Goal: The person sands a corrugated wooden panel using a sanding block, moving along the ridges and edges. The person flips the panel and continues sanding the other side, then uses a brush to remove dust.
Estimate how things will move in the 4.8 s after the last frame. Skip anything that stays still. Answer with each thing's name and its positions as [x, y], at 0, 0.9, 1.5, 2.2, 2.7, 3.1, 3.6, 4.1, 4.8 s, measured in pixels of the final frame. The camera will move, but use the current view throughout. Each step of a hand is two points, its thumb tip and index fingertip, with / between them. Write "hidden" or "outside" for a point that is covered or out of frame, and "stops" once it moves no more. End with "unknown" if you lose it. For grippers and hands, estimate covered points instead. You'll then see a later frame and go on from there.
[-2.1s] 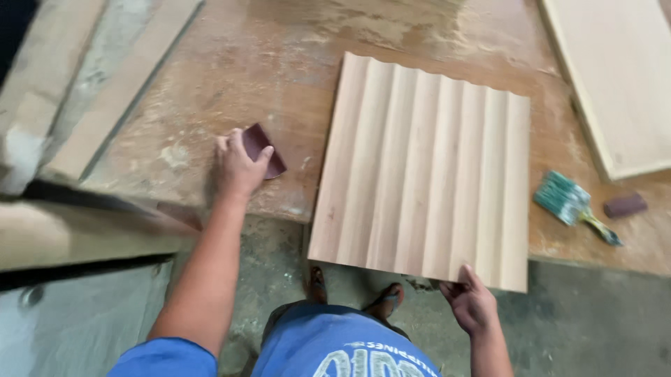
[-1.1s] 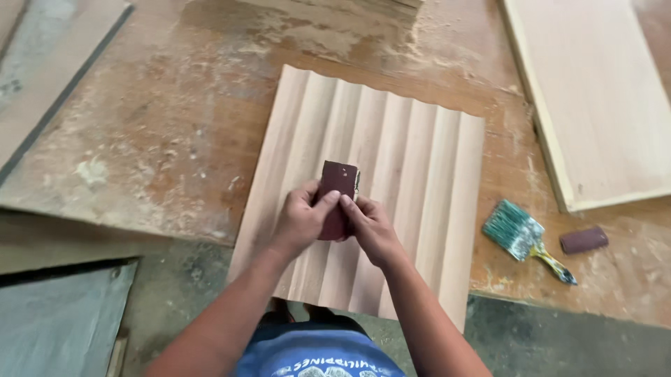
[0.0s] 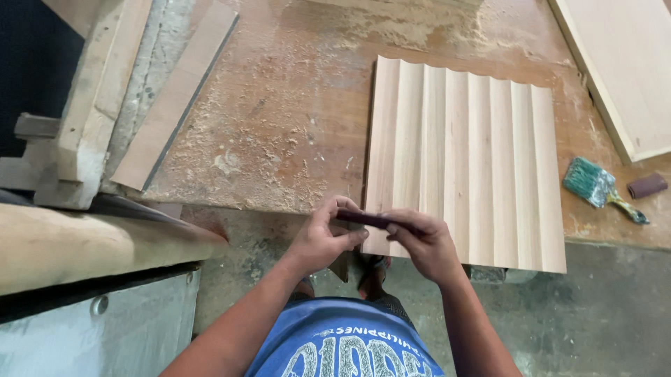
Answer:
dark maroon sanding block: [367, 219] [437, 206] [435, 203] [392, 192] [396, 191] [416, 183] [387, 77] [393, 96] [391, 81]
left hand: [365, 234]/[356, 212] [431, 213]/[403, 186] [448, 185]/[442, 173] [403, 177]/[386, 150] [389, 182]/[386, 165] [422, 210]/[412, 196] [400, 93]/[397, 72] [440, 116]/[396, 90] [438, 113]/[395, 78]
right hand: [387, 226]/[381, 213] [437, 223]/[440, 221] [429, 223]/[433, 215] [398, 212]/[411, 208] [400, 212]/[407, 187] [429, 207]/[406, 182] [431, 78]/[447, 64] [430, 80]/[444, 68] [428, 84]/[445, 70]

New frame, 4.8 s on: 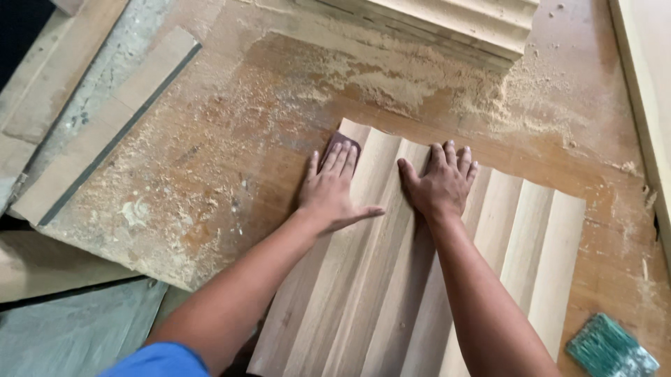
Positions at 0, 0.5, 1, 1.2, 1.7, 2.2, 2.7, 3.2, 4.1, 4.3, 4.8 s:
dark maroon sanding block: [340, 156] [338, 157] [351, 126] [346, 138] [351, 130] [344, 160] [345, 163] [355, 134] [344, 162] [351, 147] [354, 131]
left hand: [387, 212]/[354, 150] [389, 211]/[353, 150] [398, 177]/[364, 120] [397, 193]/[360, 129] [401, 176]/[365, 122] [395, 213]/[359, 154] [392, 216]/[357, 155] [406, 180]/[369, 122] [386, 222]/[359, 153] [393, 201]/[366, 137] [402, 186]/[369, 126]

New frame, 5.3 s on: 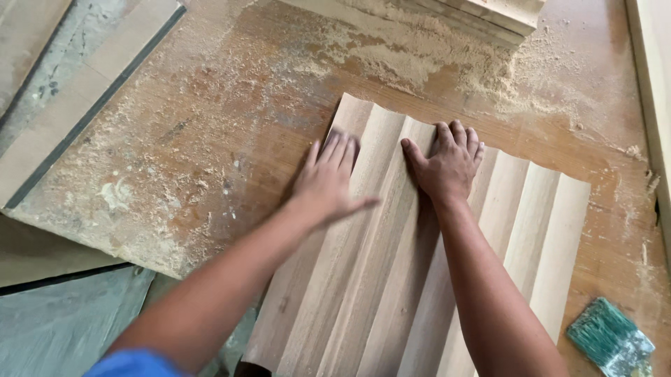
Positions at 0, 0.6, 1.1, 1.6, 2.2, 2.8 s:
dark maroon sanding block: [340, 151] [350, 115] [337, 149] [314, 215] [346, 164] [334, 146]
left hand: [386, 206]/[353, 145] [399, 178]/[362, 112] [382, 223]/[348, 148] [317, 255]/[332, 217] [262, 266]/[294, 241] [260, 315]/[296, 289]
right hand: [405, 142]/[438, 126] [404, 142]/[438, 125] [403, 142]/[438, 125] [404, 145]/[441, 118] [349, 181]/[347, 148] [283, 143]/[333, 130]

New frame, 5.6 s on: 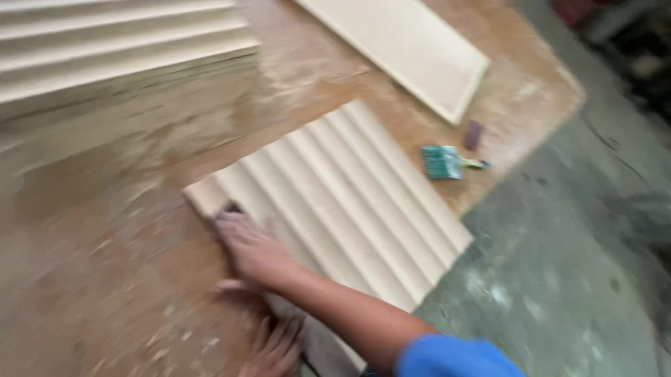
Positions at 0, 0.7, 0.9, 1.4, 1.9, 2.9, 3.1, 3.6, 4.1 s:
dark maroon sanding block: [235, 221] [242, 230] [224, 204] [220, 202] [232, 208] [251, 242] [247, 239] [258, 252] [261, 248]
left hand: [297, 367]/[303, 339] [306, 360]/[316, 324] stops
right hand: [215, 298]/[218, 226] [218, 298]/[232, 223] [196, 275]/[215, 202] [194, 275]/[212, 202] [206, 272]/[221, 206] [231, 300]/[238, 229] [222, 302]/[233, 226] [228, 305]/[240, 236] [230, 303]/[240, 232]

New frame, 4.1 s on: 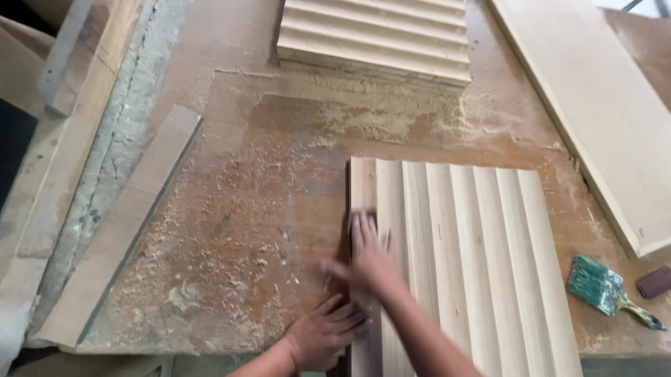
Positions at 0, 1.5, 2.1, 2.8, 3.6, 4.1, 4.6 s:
dark maroon sanding block: [363, 228] [361, 177] [359, 170] [356, 248] [357, 190] [356, 196] [352, 226]
right hand: [317, 253]/[353, 206] [317, 211]/[353, 167] [313, 210]/[351, 166] [310, 274]/[352, 230] [309, 228]/[350, 186] [314, 232]/[350, 187] [311, 259]/[346, 210]

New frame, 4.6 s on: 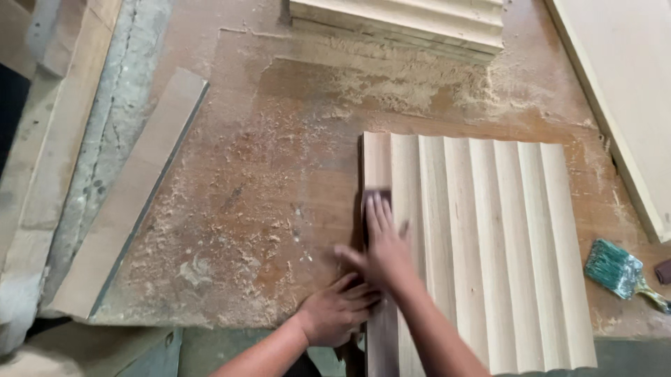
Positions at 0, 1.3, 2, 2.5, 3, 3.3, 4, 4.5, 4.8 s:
dark maroon sanding block: [377, 208] [445, 291] [386, 264] [393, 249] [389, 244] [391, 172] [394, 193] [393, 214] [392, 159]
left hand: [356, 323]/[380, 304] [422, 322]/[420, 270] [442, 298]/[393, 248] [443, 287]/[405, 226] [445, 285]/[390, 232] [441, 215]/[391, 164] [446, 242]/[395, 182] [446, 255]/[394, 197] [439, 211]/[393, 154]
right hand: [334, 241]/[371, 191] [452, 278]/[443, 267] [421, 129]/[437, 115] [418, 136]/[425, 130] stops

